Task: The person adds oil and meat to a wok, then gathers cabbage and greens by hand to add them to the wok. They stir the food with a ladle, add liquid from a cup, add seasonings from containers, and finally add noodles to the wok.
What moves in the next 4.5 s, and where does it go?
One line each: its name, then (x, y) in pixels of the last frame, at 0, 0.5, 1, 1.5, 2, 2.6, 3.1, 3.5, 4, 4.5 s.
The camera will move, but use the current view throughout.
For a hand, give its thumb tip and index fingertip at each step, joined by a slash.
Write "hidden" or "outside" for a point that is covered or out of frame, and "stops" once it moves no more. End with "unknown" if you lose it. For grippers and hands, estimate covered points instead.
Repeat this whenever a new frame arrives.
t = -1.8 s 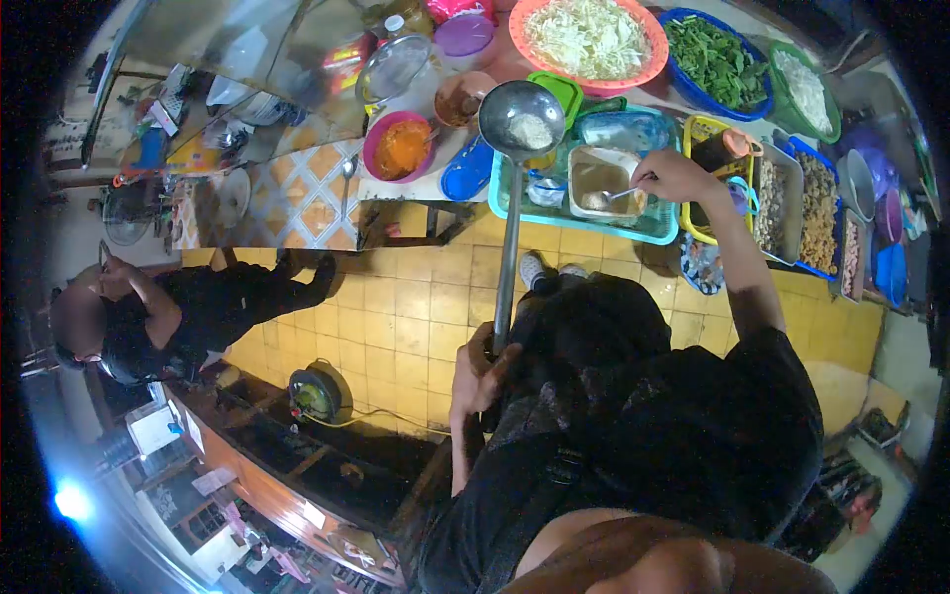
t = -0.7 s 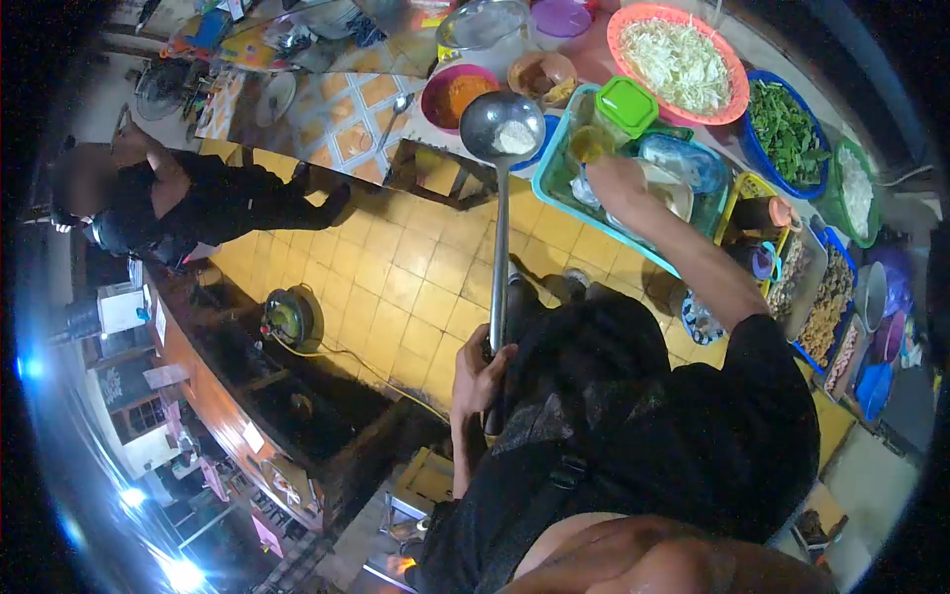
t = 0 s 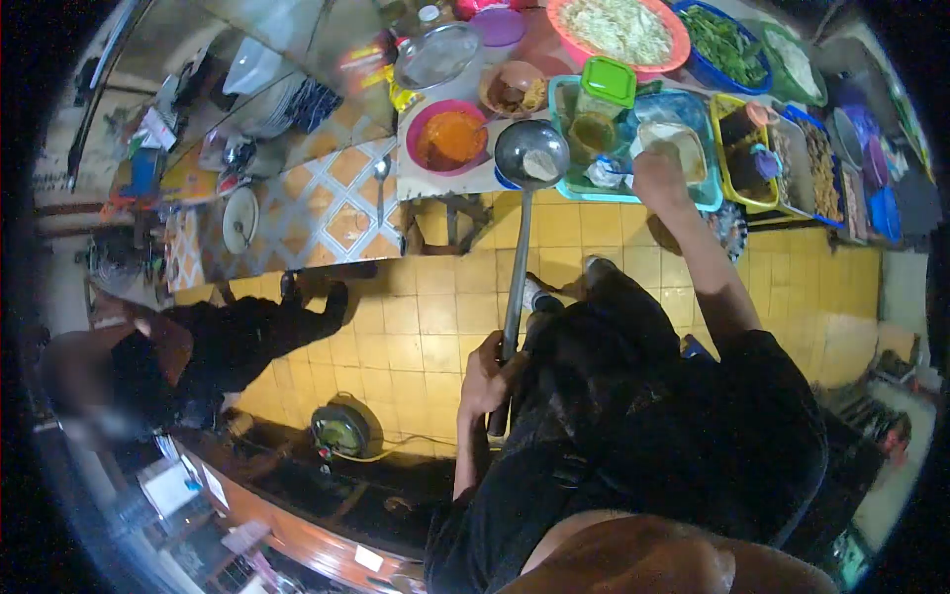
long metal ladle: (522, 245) (533, 241) (549, 236) (543, 237) (540, 232) (546, 236) (546, 238) (546, 238) (554, 231) (552, 228)
small metal seasoning spoon: hidden (630, 177) (641, 158) (607, 167) (631, 170) (629, 163) (607, 170) (633, 167) (624, 168) (648, 158)
left hand: (523, 351)/(515, 343) (518, 345)/(512, 336) (527, 347)/(522, 331) (530, 343)/(524, 327) (524, 338)/(516, 326) (528, 345)/(521, 327) (533, 347)/(528, 331) (538, 348)/(529, 332) (543, 344)/(534, 331) (542, 342)/(533, 329)
right hand: (642, 168)/(645, 167) (647, 177)/(649, 174) (659, 160)/(658, 164) (626, 164)/(628, 168) (654, 172)/(649, 172) (661, 164)/(658, 165) (626, 162)/(627, 164) (657, 167)/(655, 165) (650, 167)/(648, 167) (671, 160)/(668, 163)

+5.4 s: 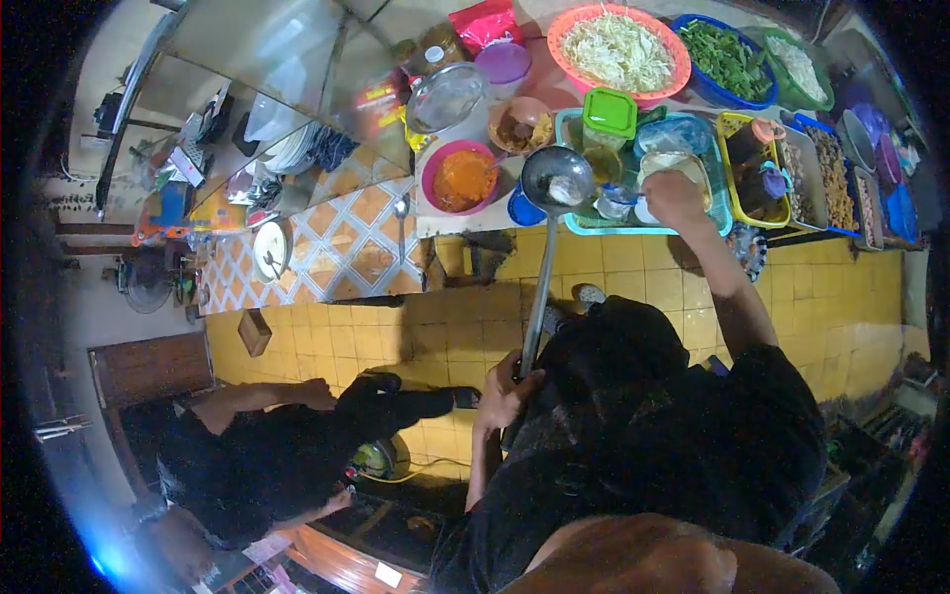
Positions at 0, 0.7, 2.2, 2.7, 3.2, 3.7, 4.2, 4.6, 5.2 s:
long metal ladle: (546, 264) (548, 259) (554, 255) (552, 254) (537, 249) (584, 203) (716, 161) (752, 201) (706, 328)
small metal seasoning spoon: (634, 195) (614, 191) (624, 181) (633, 181) (661, 181) (702, 195) hidden hidden hidden
sauce squeeze bottle with turquoise cap: (770, 172) (770, 172) (770, 172) (770, 172) (770, 172) (770, 172) (765, 175) (767, 167) (756, 257)
left hand: (541, 369)/(529, 358) (539, 367)/(531, 356) (533, 372)/(529, 356) (531, 371)/(529, 354) (524, 358)/(517, 359) (576, 322)/(566, 320) (735, 269)/(726, 267) (759, 296)/(741, 279) (727, 392)/(709, 384)
right hand: (654, 189)/(655, 191) (633, 192)/(635, 194) (651, 178)/(649, 178) (661, 189)/(658, 185) (683, 196)/(680, 192) (743, 195)/(741, 181) (763, 186)/(775, 174) (759, 160)/(773, 152) (762, 293)/(760, 209)

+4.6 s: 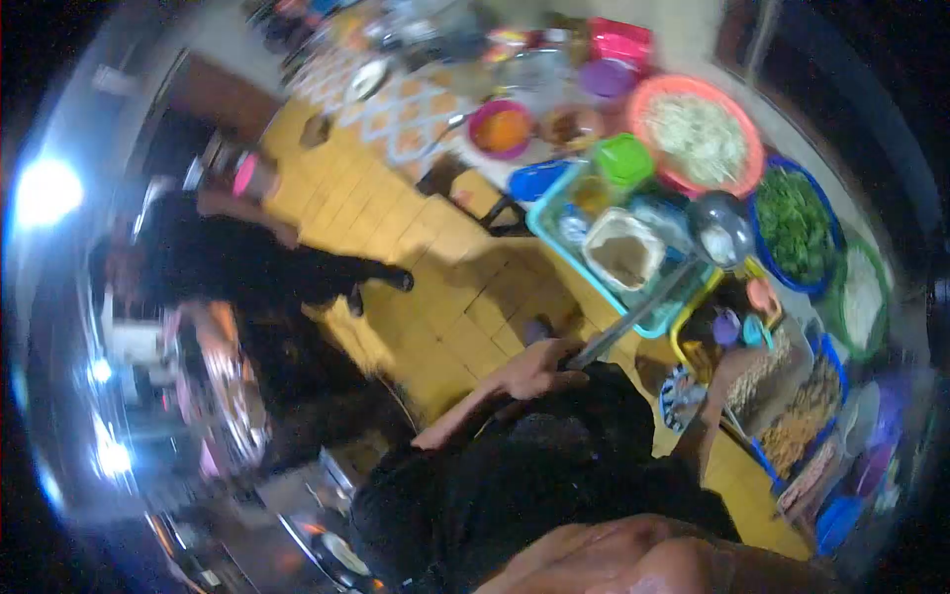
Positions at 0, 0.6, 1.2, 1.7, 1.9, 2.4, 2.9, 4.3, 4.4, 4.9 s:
long metal ladle: (653, 301) (511, 341) (403, 448) (379, 407) (411, 393) (478, 349) (528, 353) (717, 280) (720, 280) (699, 245)
sauce squeeze bottle with turquoise cap: (748, 337) (540, 285) outside (166, 466) (262, 411) (180, 444) (546, 283) (827, 271) (820, 280) (749, 353)
left hand: (580, 372)/(585, 349) (493, 417)/(494, 401) (445, 481)/(438, 471) (433, 462)/(428, 447) (449, 446)/(439, 426) (475, 412)/(475, 403) (525, 390)/(523, 375) (633, 344)/(638, 332) (633, 339)/(639, 333) (623, 312)/(624, 307)
right hand: (747, 325)/(766, 332) (528, 324)/(551, 235) outside (182, 474)/(157, 483) (274, 436)/(231, 394) (221, 476)/(147, 407) (548, 294)/(549, 225) (827, 280)/(822, 250) (814, 300)/(832, 259) (737, 351)/(768, 348)

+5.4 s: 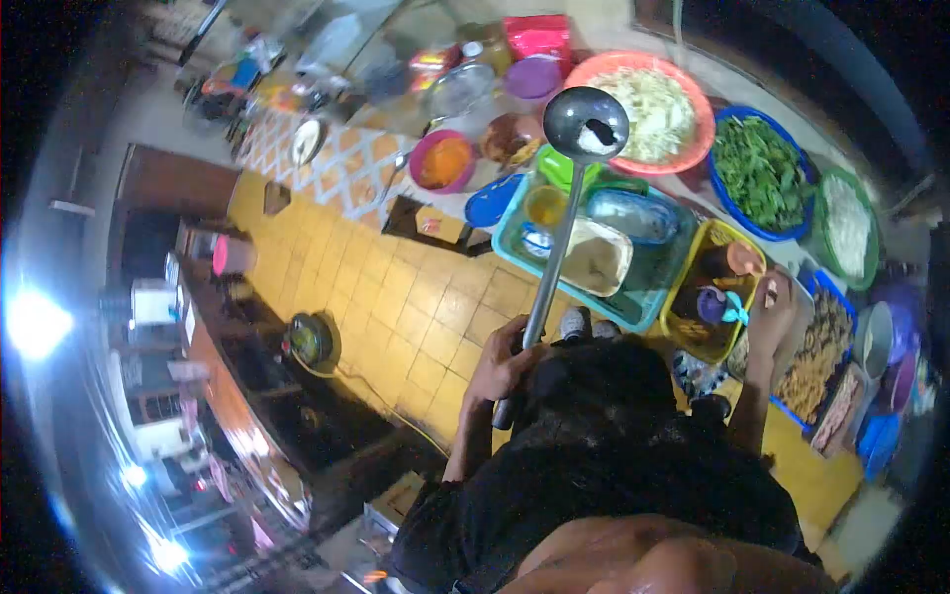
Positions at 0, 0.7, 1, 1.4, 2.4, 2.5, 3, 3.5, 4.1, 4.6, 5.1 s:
long metal ladle: (564, 230) (445, 253) (487, 224) (542, 217) (532, 207) (509, 211) (368, 281) (351, 295) (367, 233) (366, 227) (377, 220)
metal chili paste spoon: hidden hidden hidden hidden hidden hidden hidden (465, 173) (452, 169) (448, 168) (420, 141)
left hand: (543, 342)/(538, 331) (447, 334)/(442, 330) (463, 297)/(461, 294) (503, 284)/(503, 281) (487, 303)/(486, 293) (473, 309)/(471, 300) (382, 364)/(380, 358) (376, 357)/(378, 356) (383, 294)/(384, 294) (379, 283)/(380, 284) (385, 277)/(386, 273)
right hand: (764, 277)/(769, 271) (549, 332)/(548, 316) (547, 342)/(560, 331) (565, 282)/(562, 280) (574, 278)/(562, 276) (568, 281)/(556, 283) (468, 256)/(470, 250) (468, 153)/(477, 157) (462, 151)/(468, 161) (460, 151)/(460, 157) (432, 127)/(435, 134)

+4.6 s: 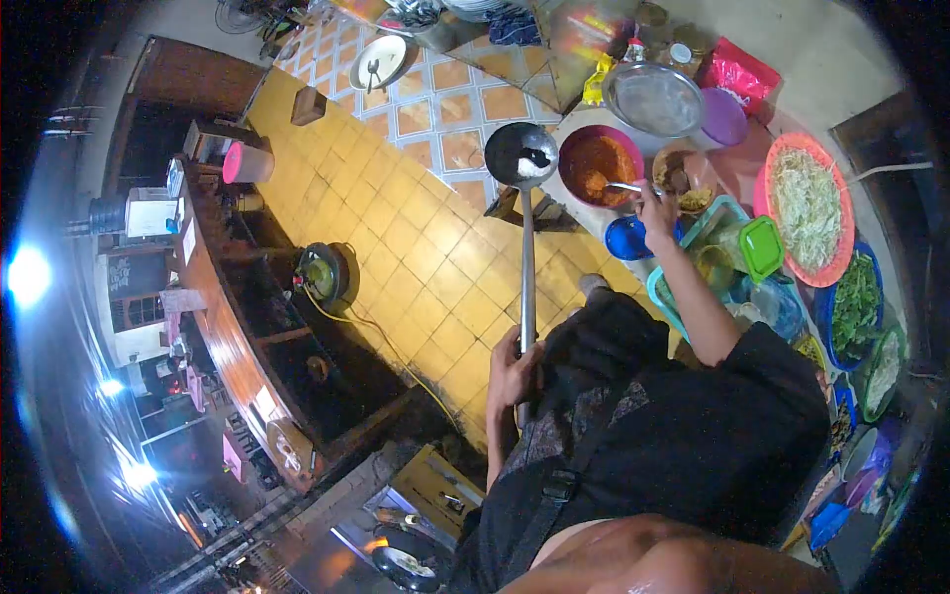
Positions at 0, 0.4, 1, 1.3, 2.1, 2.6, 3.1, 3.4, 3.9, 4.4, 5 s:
long metal ladle: (527, 249) (545, 245) (536, 246) (533, 247) (560, 249) (546, 275) (402, 459) (397, 541) (405, 586) hidden hidden
metal chili paste spoon: (617, 186) (618, 153) (634, 188) (632, 172) (622, 149) (625, 159) hidden hidden hidden hidden hidden
left hand: (541, 338)/(536, 334) (551, 332)/(544, 319) (546, 339)/(540, 328) (547, 338)/(539, 331) (569, 346)/(564, 334) (553, 368)/(546, 352) (454, 485)/(454, 476) (423, 531)/(426, 528) (483, 581)/(483, 576) (634, 400)/(632, 401) (681, 395)/(682, 390)
right hand: (642, 175)/(635, 178) (646, 149)/(637, 152) (642, 178)/(639, 176) (656, 167)/(649, 169) (647, 148)/(639, 145) (648, 164)/(643, 157) (477, 325)/(482, 314) (450, 540)/(456, 534) (407, 578)/(408, 575) (424, 540)/(415, 545) (726, 562)/(734, 567)

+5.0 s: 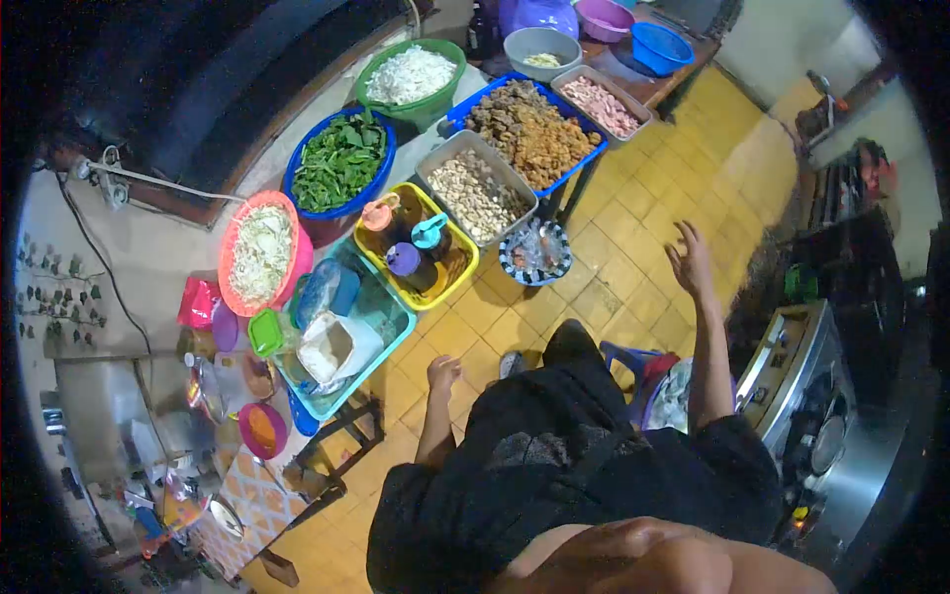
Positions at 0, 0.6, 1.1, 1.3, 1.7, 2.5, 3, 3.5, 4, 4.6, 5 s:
handful of chopped meat pieces: hidden (473, 173) (471, 197) (489, 199) (494, 205) (493, 186) (487, 208) (516, 172) (777, 423) (725, 584) hidden
left hand: (454, 356)/(453, 352) (507, 303)/(503, 300) (507, 199)/(519, 194) (516, 214)/(526, 210) (516, 230)/(521, 224) (500, 239)/(513, 234) (477, 218)/(498, 208) (504, 211)/(528, 205) (733, 358)/(740, 365) (649, 407)/(641, 403) (620, 397)/(614, 396)
right hand: (671, 243)/(681, 221) (491, 189)/(465, 173) (477, 193)/(460, 188) (491, 211)/(479, 190) (487, 206)/(487, 198) (489, 187)/(485, 172) (482, 214)/(486, 201) (507, 177)/(501, 170) (769, 424)/(775, 411) (723, 585)/(727, 585) outside

